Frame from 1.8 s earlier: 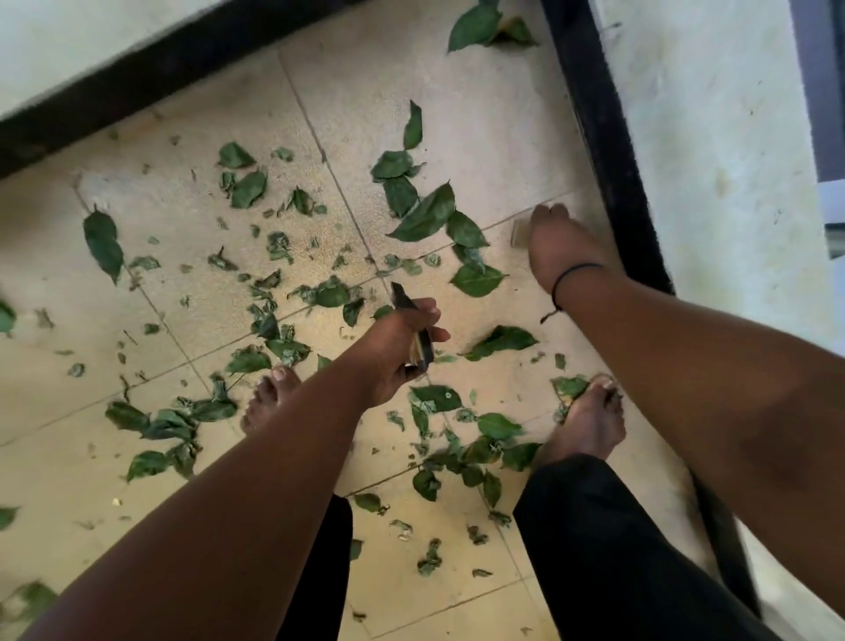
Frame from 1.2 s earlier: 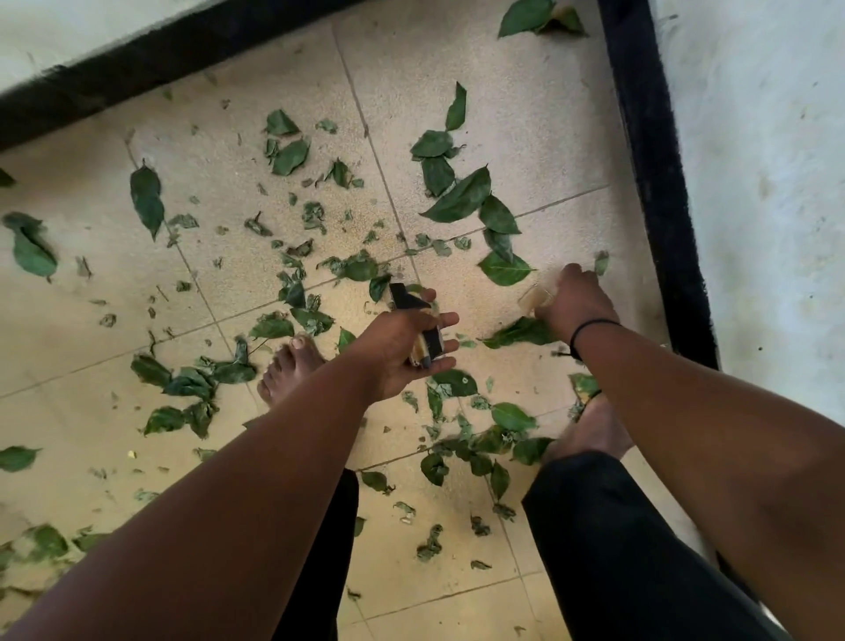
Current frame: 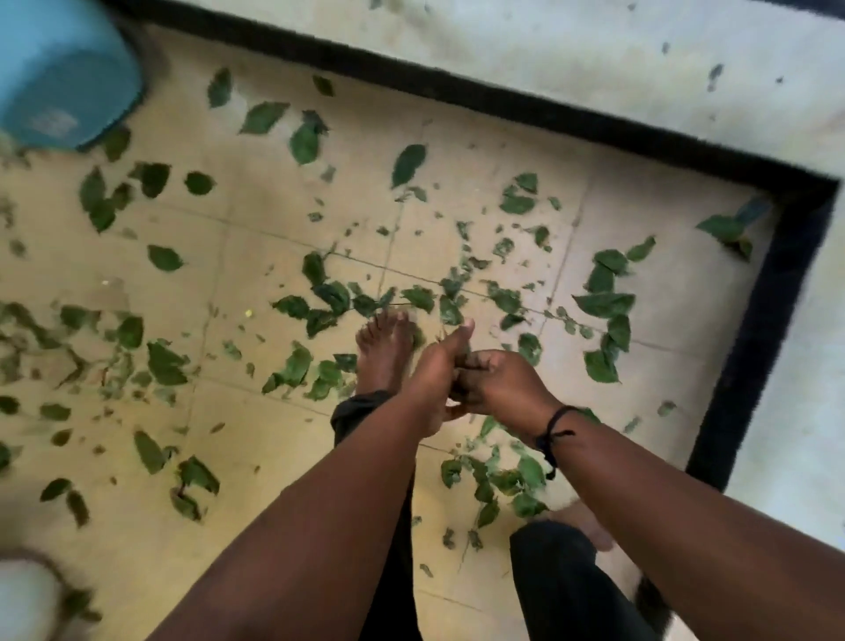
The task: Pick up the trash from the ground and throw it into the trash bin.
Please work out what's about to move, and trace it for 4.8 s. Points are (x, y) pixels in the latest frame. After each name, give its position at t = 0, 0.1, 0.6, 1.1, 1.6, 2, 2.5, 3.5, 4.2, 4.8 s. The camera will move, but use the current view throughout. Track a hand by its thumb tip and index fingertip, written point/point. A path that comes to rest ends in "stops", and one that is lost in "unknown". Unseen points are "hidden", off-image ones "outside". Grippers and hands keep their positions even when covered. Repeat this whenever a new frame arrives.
dark flat packaging piece: (457, 386) (429, 378) (83, 375) outside outside outside (42, 418) outside (73, 475) (80, 457)
small brown cardboard piece: hidden hidden hidden hidden hidden hidden hidden outside (31, 483) (39, 464)
torn brown cardboard scrap: hidden hidden (92, 304) (92, 304) (92, 304) (92, 304) (90, 339) (88, 414) (139, 422) (146, 409)
left hand: (479, 329)/(484, 355) (443, 321)/(448, 349) (71, 370)/(122, 383) outside/(8, 385) outside outside (49, 401)/(33, 397) outside (46, 467)/(61, 447) (53, 447)/(69, 433)
right hand: (460, 377)/(446, 382) (428, 368)/(417, 372) (259, 390)/(282, 383) (156, 229)/(158, 202) (115, 191)/(116, 175) outside (50, 313)/(46, 302) (25, 436)/(9, 415) (60, 386)/(33, 372) (60, 368)/(20, 363)

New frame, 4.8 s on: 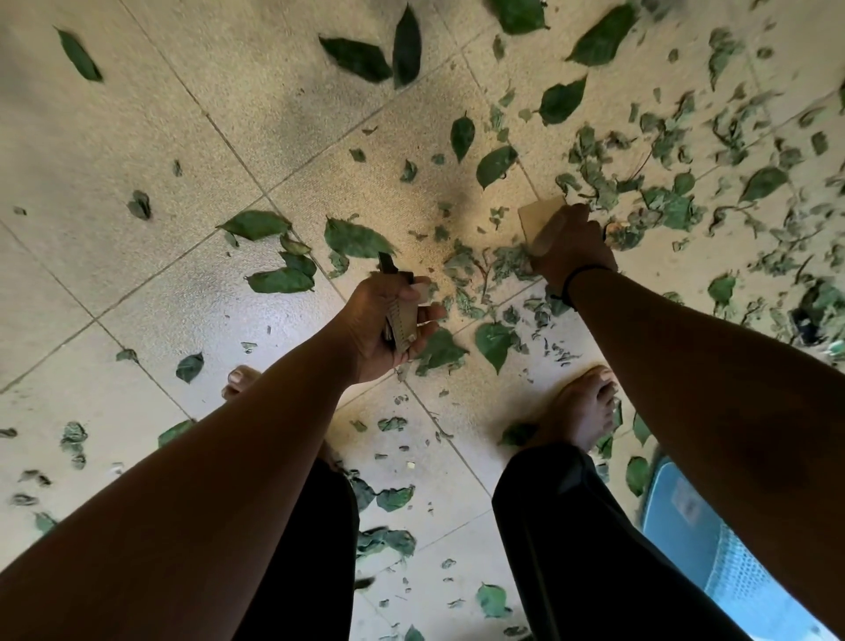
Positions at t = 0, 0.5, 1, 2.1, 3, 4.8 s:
dark flat packaging piece: (389, 297) (445, 305) (671, 367) (676, 79) (685, 68) (524, 235)
small brown cardboard piece: (403, 321) (457, 329) hidden hidden hidden hidden
torn brown cardboard scrap: (405, 316) (442, 319) hidden hidden hidden hidden
rectangular brown cardboard piece: (543, 222) (549, 275) hidden hidden hidden hidden
left hand: (422, 300)/(434, 286) (475, 272)/(492, 295) (737, 319)/(702, 326) outside/(719, 43) (681, 29)/(717, 36) (546, 224)/(548, 205)
right hand: (532, 253)/(582, 204) (554, 298)/(559, 291) (640, 376)/(613, 368) (790, 55)/(771, 69) outside unknown

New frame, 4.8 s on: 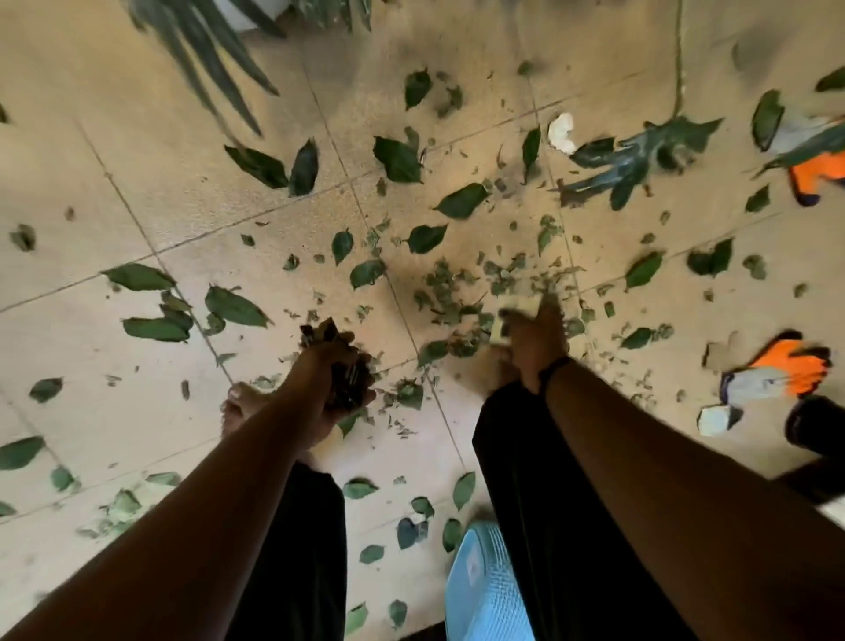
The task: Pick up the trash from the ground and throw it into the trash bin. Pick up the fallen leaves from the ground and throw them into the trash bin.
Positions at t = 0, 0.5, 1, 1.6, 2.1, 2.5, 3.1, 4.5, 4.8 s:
left hand: (356, 358)/(361, 343) (4, 511)/(202, 460) outside outside outside outside outside unknown

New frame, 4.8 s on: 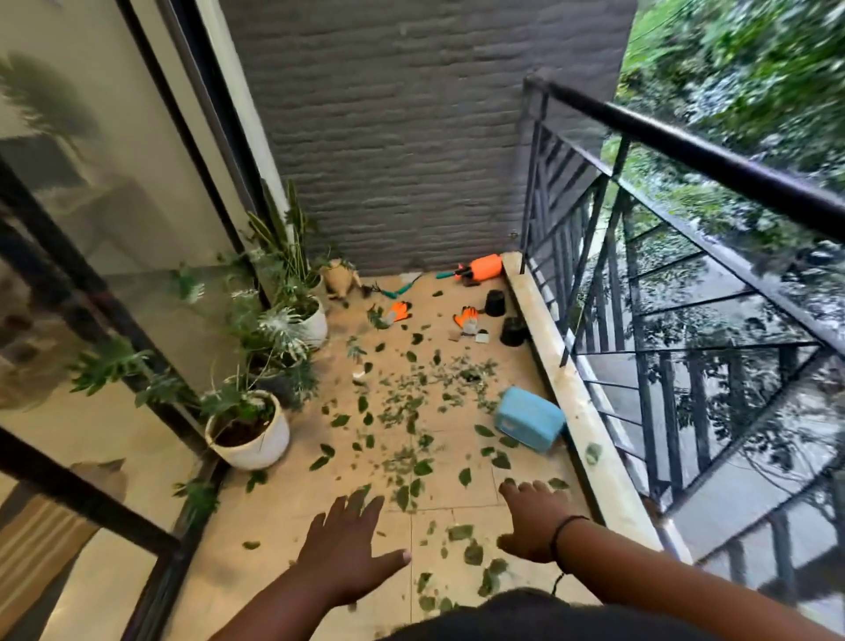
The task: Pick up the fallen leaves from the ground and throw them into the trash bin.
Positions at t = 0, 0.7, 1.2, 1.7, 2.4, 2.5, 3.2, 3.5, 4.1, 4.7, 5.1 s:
left hand: (410, 550)/(380, 491) (303, 558)/(297, 498) (333, 537)/(335, 476) (373, 473)/(363, 430) (401, 407)/(391, 379) (389, 387)/(382, 362) (373, 322)/(366, 312) (383, 301)/(375, 291) (397, 283)/(388, 277) (402, 263)/(402, 256) (423, 262)/(426, 258)
right hand: (496, 537)/(502, 485) (390, 561)/(417, 502) (426, 563)/(460, 511) (461, 500)/(481, 462) (478, 422)/(494, 398) (465, 404)/(485, 382) (441, 336)/(461, 323) (452, 301)/(469, 293) (459, 285)/(473, 280) (453, 275)/(473, 273) (461, 280)/(479, 282)

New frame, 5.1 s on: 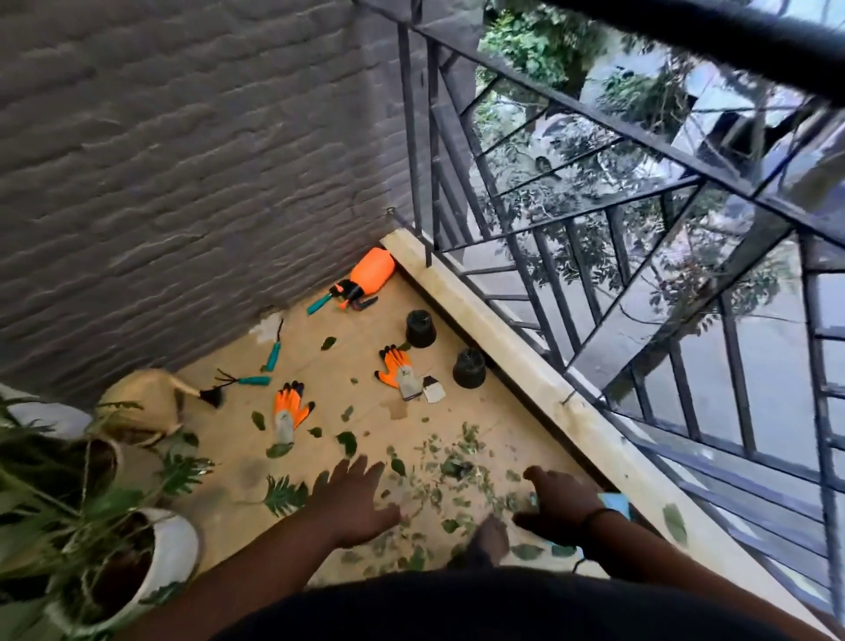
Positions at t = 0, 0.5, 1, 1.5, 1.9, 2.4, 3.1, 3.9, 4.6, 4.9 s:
small dark and white packaging scrap: hidden hidden hidden hidden hidden hidden (470, 473) (464, 472) (404, 447) (378, 436)
left hand: (404, 508)/(380, 455) (396, 445)/(374, 410) (393, 450)/(385, 427) (426, 472)/(420, 453) (429, 477)/(425, 458) (431, 481)/(425, 463) (427, 473)/(418, 472) (411, 475)/(404, 475) (407, 429)/(411, 431) (378, 416)/(389, 427)
right hand: (512, 514)/(525, 471) (494, 448)/(509, 421) (471, 480)/(487, 474) (469, 484)/(475, 486) (459, 467)/(459, 464) (462, 480)/(473, 462) (449, 494)/(455, 492) (455, 475)/(471, 477) (404, 431)/(405, 433) (428, 397)/(431, 385)

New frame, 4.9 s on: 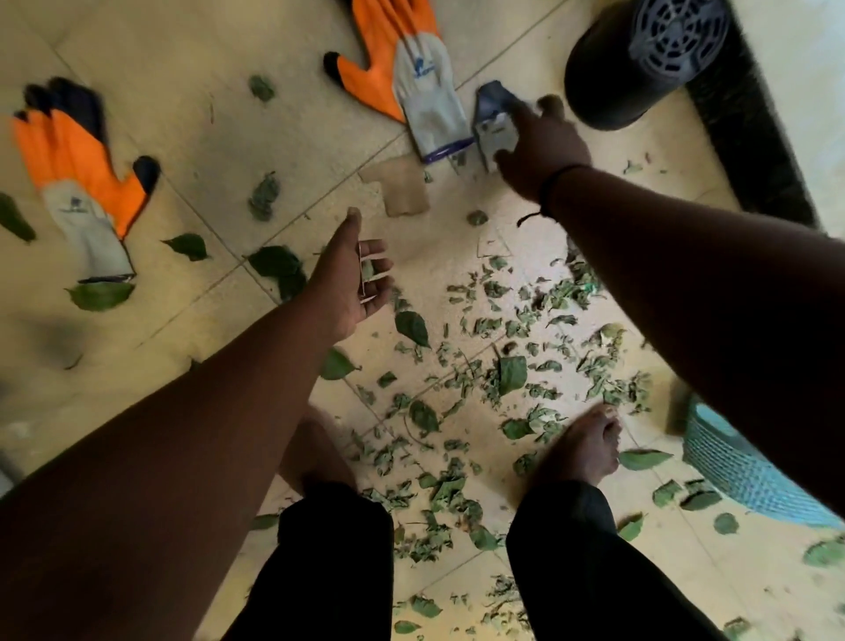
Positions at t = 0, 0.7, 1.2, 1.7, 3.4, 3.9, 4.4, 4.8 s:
small dark and white packaging scrap: (366, 279) (363, 332) (340, 304) hidden hidden hidden hidden hidden
flattened white and navy carton: (498, 124) (498, 156) (466, 230) (351, 271) (303, 411) (320, 439) (338, 470) (382, 595)
L-shaped brown cardboard scrap: (399, 184) (399, 184) (399, 184) (383, 181) (339, 409) (357, 433) (378, 460) (428, 563)
crumpled white paper scrap: hidden hidden hidden hidden (240, 502) (237, 510) (233, 521) outside
left hand: (357, 216)/(392, 248) (372, 297)/(385, 294) (346, 260)/(364, 271) (341, 266)/(351, 268) (270, 496)/(240, 485) unknown
right hand: (500, 152)/(505, 110) (481, 160)/(518, 100) (455, 212)/(448, 205) (373, 193)/(374, 182) (297, 460)/(300, 424) unknown

